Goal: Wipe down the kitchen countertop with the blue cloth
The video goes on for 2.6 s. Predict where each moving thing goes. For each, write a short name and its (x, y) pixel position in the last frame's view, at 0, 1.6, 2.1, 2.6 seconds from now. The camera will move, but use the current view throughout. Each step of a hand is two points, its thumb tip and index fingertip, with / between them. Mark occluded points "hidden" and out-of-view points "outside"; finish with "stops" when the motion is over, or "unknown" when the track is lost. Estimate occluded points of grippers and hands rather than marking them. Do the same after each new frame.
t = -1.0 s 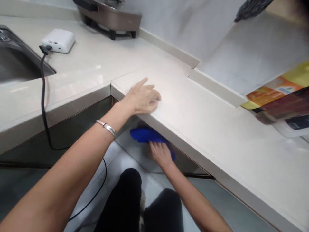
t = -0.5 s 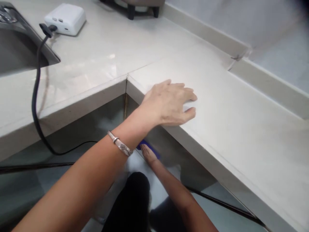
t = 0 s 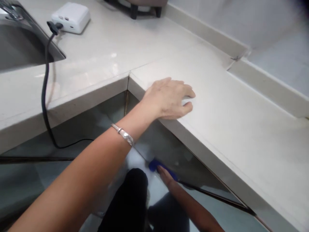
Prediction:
blue cloth: (161, 168) (148, 141) hidden hidden
left hand: (189, 105)/(195, 99) (185, 101)/(194, 97) (184, 100)/(187, 102) (184, 102)/(191, 98)
right hand: (153, 177)/(153, 170) (149, 151)/(143, 146) unknown

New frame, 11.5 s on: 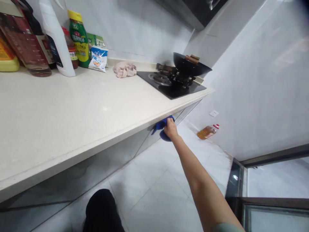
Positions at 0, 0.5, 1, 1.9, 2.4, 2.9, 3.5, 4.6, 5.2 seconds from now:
blue cloth: (163, 127) (162, 128) (155, 135) (100, 172) (21, 219) outside outside (7, 227) (100, 167)
right hand: (167, 127)/(164, 122) (167, 126)/(165, 121) (161, 132)/(158, 129) (108, 170)/(104, 169) (28, 227)/outside outside unknown

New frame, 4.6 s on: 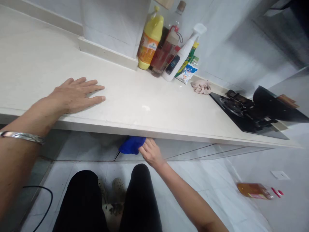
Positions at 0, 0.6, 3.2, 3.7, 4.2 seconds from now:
blue cloth: (133, 145) (172, 146) hidden (237, 118) (202, 118)
right hand: (141, 147)/(140, 150) (182, 150)/(176, 151) unknown

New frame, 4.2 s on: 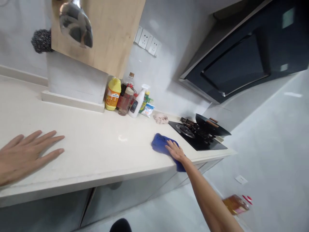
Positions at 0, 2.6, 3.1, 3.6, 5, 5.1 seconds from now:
blue cloth: (166, 148) (173, 137) (165, 125) (145, 123) (105, 134) (105, 130)
right hand: (166, 146)/(167, 141) (171, 135)/(174, 133) (162, 124)/(166, 125) (142, 123)/(147, 121) (100, 132)/(108, 125) (99, 129)/(107, 123)

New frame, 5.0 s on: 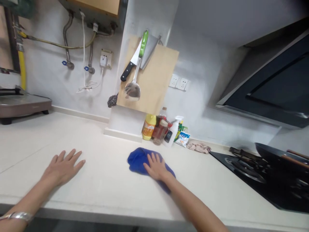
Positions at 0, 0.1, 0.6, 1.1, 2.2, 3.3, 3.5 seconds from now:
blue cloth: (146, 163) (146, 159) (128, 151) (98, 146) (156, 194) (147, 185) (136, 174)
left hand: (83, 163)/(80, 152) (83, 163)/(80, 152) (84, 162)/(80, 153) (84, 160)/(78, 150) (79, 150)/(80, 149) (89, 160)/(85, 152) (89, 160)/(86, 152)
right hand: (143, 162)/(148, 154) (142, 158)/(147, 151) (124, 149)/(132, 145) (93, 148)/(102, 141) (156, 199)/(153, 177) (142, 189)/(141, 170) (133, 176)/(134, 161)

